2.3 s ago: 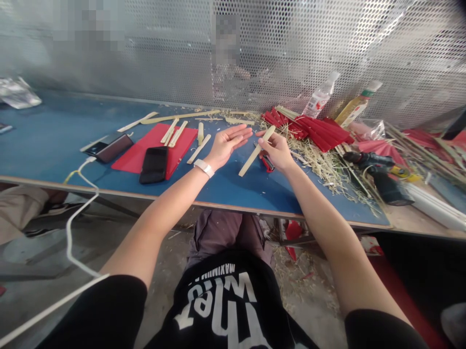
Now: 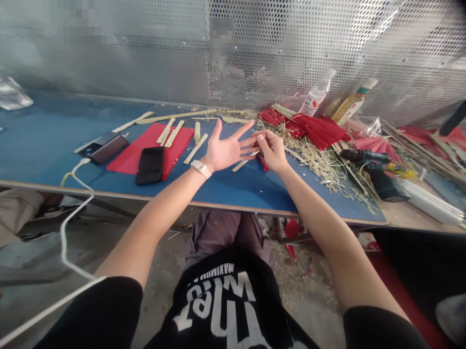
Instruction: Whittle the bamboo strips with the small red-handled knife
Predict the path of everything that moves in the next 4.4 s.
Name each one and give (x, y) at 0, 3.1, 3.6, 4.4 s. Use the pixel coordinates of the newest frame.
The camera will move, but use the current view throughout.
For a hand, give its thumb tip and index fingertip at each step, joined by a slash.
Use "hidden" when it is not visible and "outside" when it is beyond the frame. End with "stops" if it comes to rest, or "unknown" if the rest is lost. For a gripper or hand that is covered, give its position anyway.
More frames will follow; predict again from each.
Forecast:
left hand: (220, 114)/(254, 121) (242, 103)/(246, 95) (256, 111)/(259, 100) (246, 136)/(246, 136)
right hand: (259, 133)/(250, 139) (242, 125)/(239, 93) (275, 99)/(271, 90) (256, 130)/(262, 128)

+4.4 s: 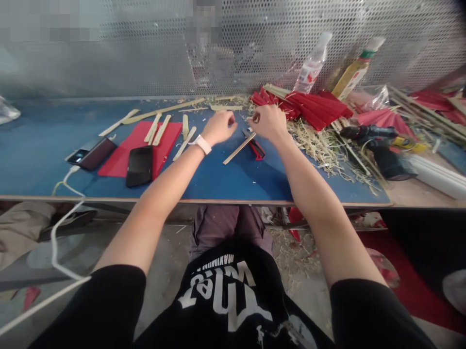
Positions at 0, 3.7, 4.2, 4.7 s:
flat bamboo strip with rounded tip: (240, 148) (238, 126) (235, 126) (231, 131)
small red-handled knife: (255, 146) (249, 124) (246, 120) (244, 122)
right hand: (245, 118)/(251, 115) (225, 117)/(243, 123) (226, 120)/(236, 125) (224, 125)/(234, 129)

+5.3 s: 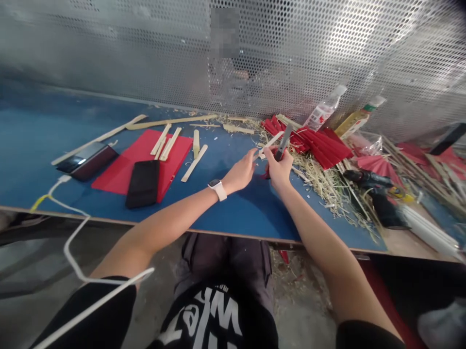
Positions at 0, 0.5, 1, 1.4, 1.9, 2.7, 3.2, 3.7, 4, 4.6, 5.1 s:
flat bamboo strip with rounded tip: (267, 145) (263, 147) (262, 156) (259, 157) (259, 157) (259, 154) (261, 150) (255, 133) (257, 135) (261, 142) (262, 142)
small red-handled knife: (280, 150) (272, 152) (274, 152) (272, 152) (272, 152) (271, 152) (273, 153) (261, 155) (253, 157) (254, 162) (253, 163)
short greenish bamboo strip: (196, 142) (196, 142) (196, 139) (196, 137) (192, 134) (198, 135) stops
left hand: (253, 163)/(258, 153) (259, 162)/(255, 166) (209, 152)/(210, 147) (215, 148)/(214, 143) (217, 148)/(216, 142) (246, 163)/(251, 155) (260, 160)/(256, 168) (254, 146)/(250, 157) (255, 151)/(248, 158) (258, 159)/(249, 162) (256, 158)/(248, 164)
right hand: (262, 146)/(267, 153) (256, 150)/(263, 154) stops

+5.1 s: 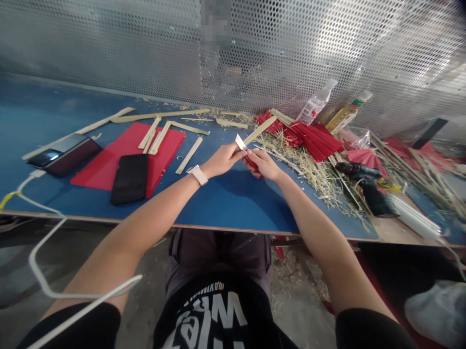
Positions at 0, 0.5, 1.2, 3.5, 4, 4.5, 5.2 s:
flat bamboo strip with rounded tip: (256, 134) (255, 132) (254, 131) (254, 136) (254, 136) (249, 132) (241, 127)
right hand: (243, 147)/(245, 163) (242, 145)/(245, 160) (244, 143)/(250, 145) unknown

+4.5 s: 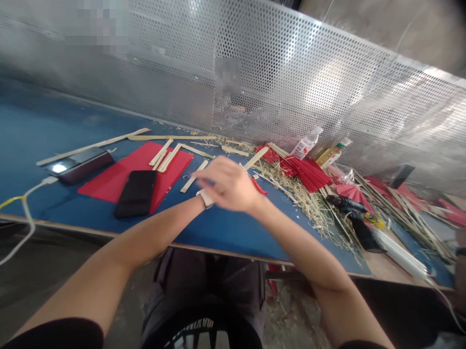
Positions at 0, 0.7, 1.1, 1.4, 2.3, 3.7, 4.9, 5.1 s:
right hand: (199, 182)/(188, 183) (241, 179)/(241, 175) (240, 176)/(246, 181) (243, 174)/(246, 182) (241, 169)/(247, 181) (244, 171)/(252, 181) (243, 171)/(248, 185) (243, 169)/(246, 184)

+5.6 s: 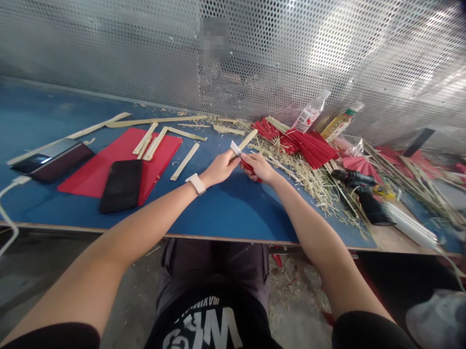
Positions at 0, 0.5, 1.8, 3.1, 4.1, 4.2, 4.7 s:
left hand: (242, 157)/(240, 161) (242, 157)/(237, 161) (240, 153)/(230, 161) (239, 154)/(240, 157) (242, 156)/(237, 159) (242, 157)/(237, 159) (242, 156)/(230, 162)
right hand: (236, 150)/(244, 166) (236, 149)/(243, 165) (239, 141)/(243, 160) (242, 149)/(251, 167) (240, 146)/(249, 165) stops

